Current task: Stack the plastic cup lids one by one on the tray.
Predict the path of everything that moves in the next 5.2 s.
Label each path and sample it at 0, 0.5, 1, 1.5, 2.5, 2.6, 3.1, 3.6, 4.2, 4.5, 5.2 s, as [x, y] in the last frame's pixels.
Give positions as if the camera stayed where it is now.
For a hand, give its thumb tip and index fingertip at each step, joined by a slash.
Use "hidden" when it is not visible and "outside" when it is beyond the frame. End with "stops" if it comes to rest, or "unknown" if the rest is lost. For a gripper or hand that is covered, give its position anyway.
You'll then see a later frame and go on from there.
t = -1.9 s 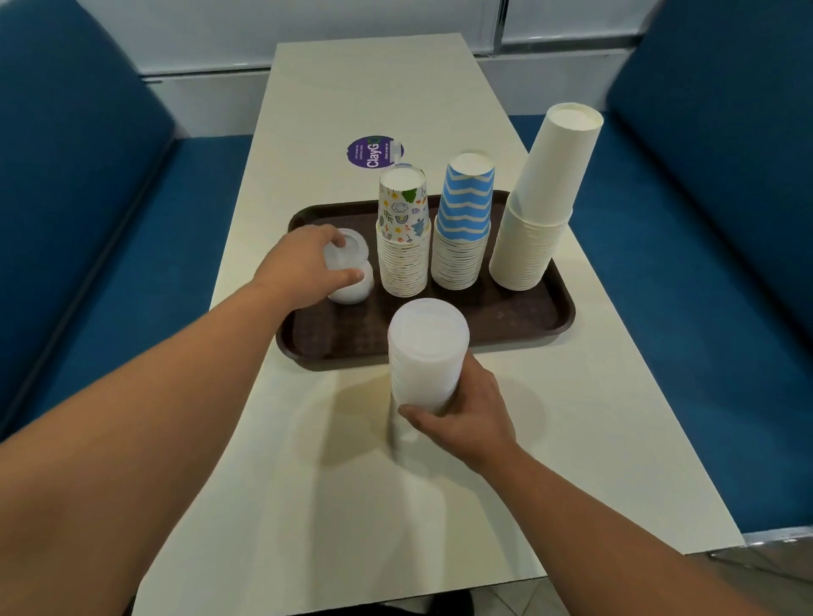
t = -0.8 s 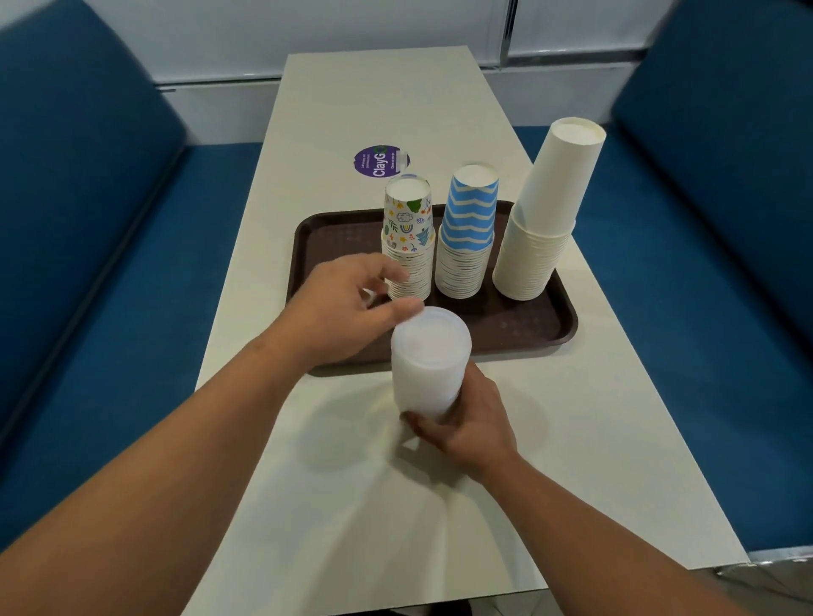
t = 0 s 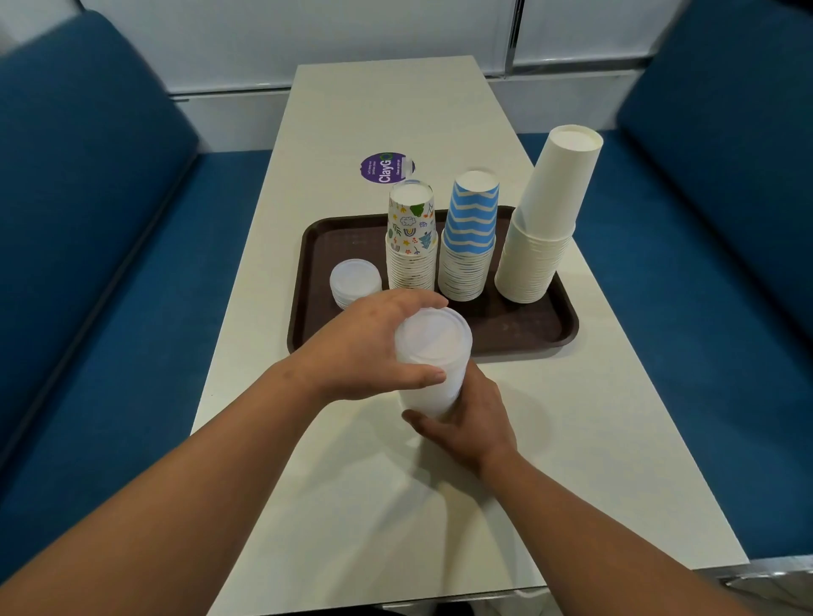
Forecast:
translucent plastic lid: [433, 337] [365, 243] [357, 269] [358, 271] [358, 271] [358, 271] hidden hidden hidden hidden hidden
translucent plastic lid: hidden [432, 343] [433, 344] [433, 344] [436, 331] [431, 317] [348, 255] [357, 268] [351, 267] [351, 267] hidden
translucent plastic lid: hidden hidden hidden hidden hidden hidden [431, 348] [431, 348] [433, 347] [434, 349] [388, 265]
left hand: [444, 373]/[451, 295] [388, 270]/[356, 209] [369, 289]/[357, 260] [404, 288]/[391, 266] [448, 364]/[457, 288] [443, 349]/[449, 276] [361, 269]/[350, 232] [372, 294]/[359, 263] [436, 343]/[425, 304] [443, 383]/[452, 306] [406, 294]/[387, 228]

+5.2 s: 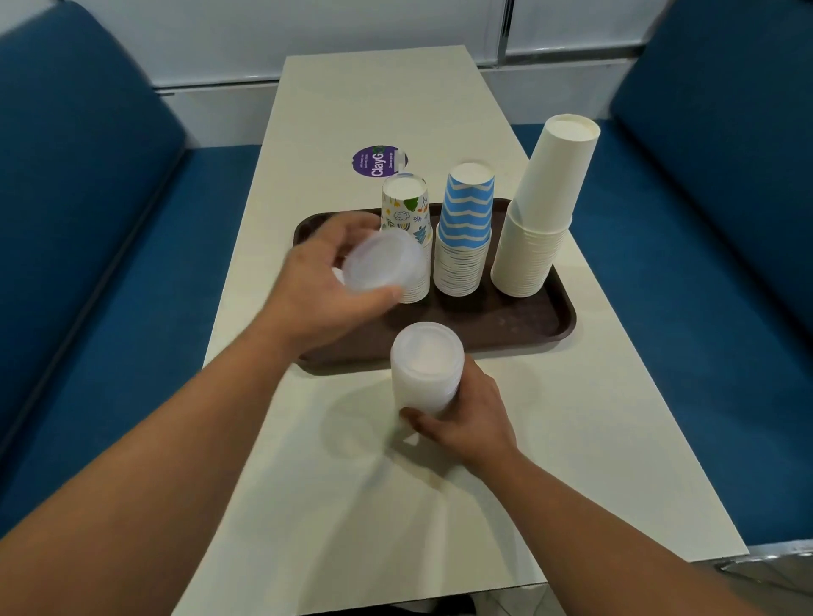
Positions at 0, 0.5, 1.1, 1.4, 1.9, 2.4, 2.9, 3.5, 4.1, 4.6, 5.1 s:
translucent plastic lid: [382, 262] [346, 254] [353, 260] [350, 263] [350, 263] hidden hidden hidden hidden hidden hidden
translucent plastic lid: [427, 352] [427, 351] [427, 351] [427, 351] [430, 352] [381, 275] [347, 249] [351, 255] [344, 255] [344, 255] hidden
translucent plastic lid: hidden hidden hidden hidden hidden [426, 357] [426, 357] [428, 357] [433, 358] [399, 289] [346, 244]
left hand: [402, 291]/[380, 223] [358, 273]/[347, 245] [365, 289]/[351, 255] [389, 276]/[369, 263] [441, 384]/[440, 310] [399, 301]/[374, 236] [361, 267]/[348, 239] [368, 287]/[348, 253] [443, 389]/[447, 314] [415, 320]/[402, 257] [361, 264]/[346, 231]

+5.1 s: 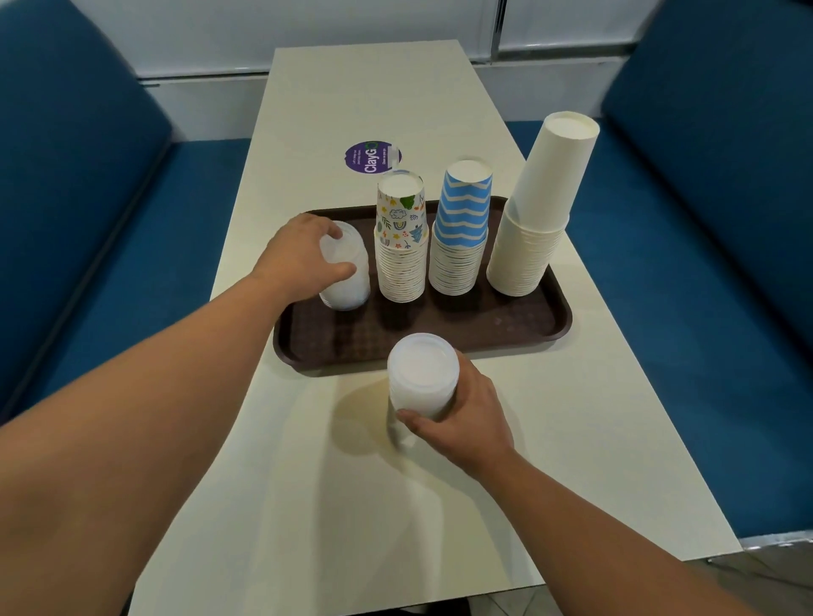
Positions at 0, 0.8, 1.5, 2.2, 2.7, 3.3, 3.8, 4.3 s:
translucent plastic lid: [423, 362] [425, 365] [423, 332] [342, 245] [344, 243] [339, 243] [339, 243] hidden
translucent plastic lid: hidden hidden hidden [423, 368] [423, 367] [425, 369] [426, 375] [368, 263]
left hand: [356, 263]/[340, 229] [443, 387]/[432, 336] [436, 366]/[431, 298] [359, 263]/[342, 236] [371, 266]/[345, 233] [443, 391]/[435, 338] [439, 400]/[440, 342] [383, 283]/[368, 254]

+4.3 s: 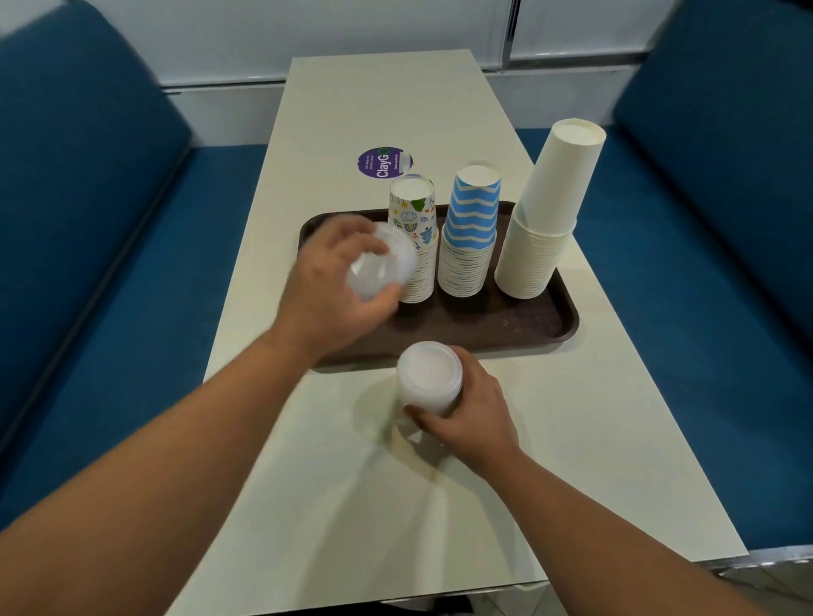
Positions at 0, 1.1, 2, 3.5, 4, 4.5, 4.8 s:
translucent plastic lid: [380, 262] [353, 236] [353, 236] [353, 236] [353, 236] hidden hidden
translucent plastic lid: [429, 370] [429, 370] [433, 369] [437, 376] [400, 295] [355, 230] [355, 230]
left hand: [393, 281]/[379, 254] [422, 288]/[405, 278] [447, 398]/[448, 333] [449, 404]/[452, 343] [413, 317]/[404, 290] [371, 246]/[359, 227] [374, 249]/[361, 224]

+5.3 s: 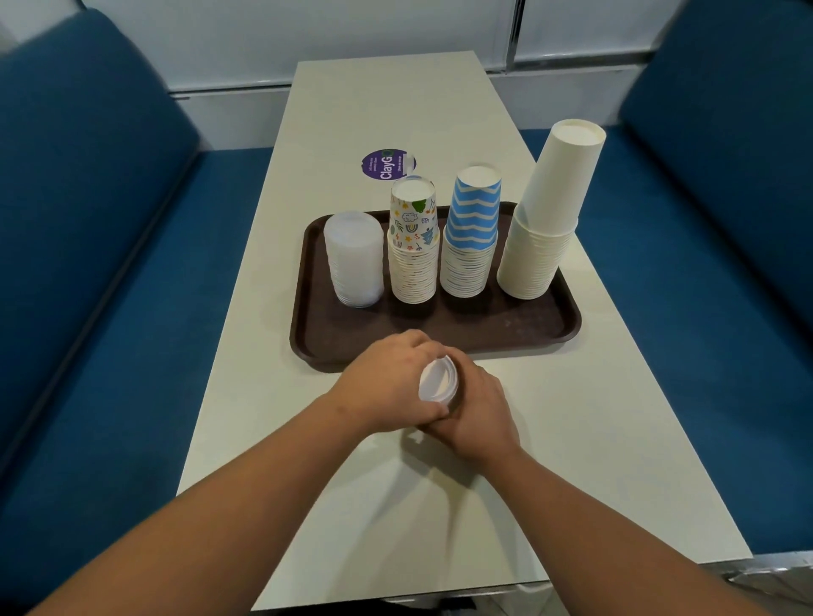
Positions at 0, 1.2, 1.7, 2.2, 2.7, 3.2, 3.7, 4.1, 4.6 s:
stack of translucent plastic lids: [440, 385] [426, 383] [418, 393] [421, 413] [422, 407] [441, 376] [434, 371] [439, 337] [437, 326]
translucent plastic lid: [434, 380] [359, 227] [352, 227] [352, 227] [352, 227] [352, 227] [352, 227] hidden hidden
translucent plastic lid: hidden hidden hidden hidden hidden hidden [408, 372] [348, 231] [355, 220]
left hand: [452, 405]/[452, 348] [378, 241]/[364, 221] [417, 366]/[387, 359] [434, 411]/[395, 401] [437, 401]/[400, 390] [423, 352]/[422, 376] [429, 365]/[417, 347] [384, 246]/[361, 232] [376, 235]/[362, 213]
right hand: [410, 414]/[437, 351] [404, 410]/[436, 354] [404, 425]/[422, 362] [402, 457]/[416, 375] [410, 453]/[419, 369] [407, 408]/[431, 340] [403, 400]/[422, 332] [406, 367]/[427, 306] [402, 352]/[427, 295]

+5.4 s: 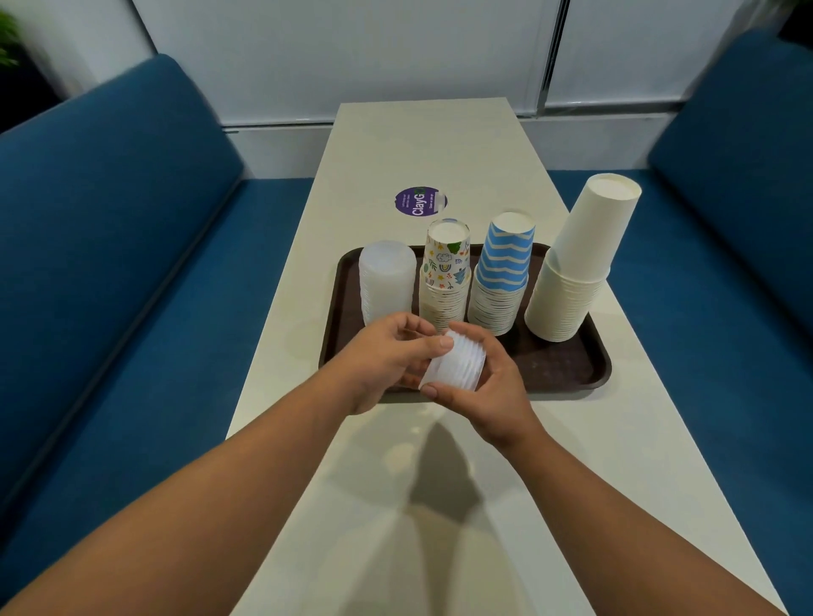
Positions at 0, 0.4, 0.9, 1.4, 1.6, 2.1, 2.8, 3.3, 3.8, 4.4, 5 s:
stack of translucent plastic lids: [457, 365] [461, 367] [466, 368] [471, 359] [470, 355] [471, 353] [473, 357] [469, 358] [476, 349] stops
translucent plastic lid: [437, 361] [399, 265] [390, 253] [385, 252] [385, 252] [385, 252] hidden hidden hidden hidden hidden
translucent plastic lid: hidden hidden hidden hidden [450, 351] [416, 307] [391, 252] [386, 249] [386, 249] hidden hidden
translucent plastic lid: hidden hidden hidden hidden hidden hidden hidden [453, 352] [422, 300] [393, 247] [387, 245]
left hand: [450, 346]/[437, 339] [422, 276]/[410, 259] [415, 263]/[399, 239] [445, 280]/[423, 281] [462, 336]/[445, 330] [442, 296]/[428, 284] [417, 265]/[399, 247] [471, 331]/[461, 337] [447, 294]/[433, 281] [412, 259]/[397, 242] [469, 334]/[457, 337]
right hand: [423, 391]/[447, 328] [419, 392]/[447, 330] [426, 393]/[455, 334] [429, 380]/[461, 318] [427, 379]/[459, 316] [431, 376]/[459, 319] [431, 380]/[462, 322] [427, 375]/[460, 313] [432, 370]/[464, 311] [432, 366]/[463, 311] [425, 365]/[460, 302]

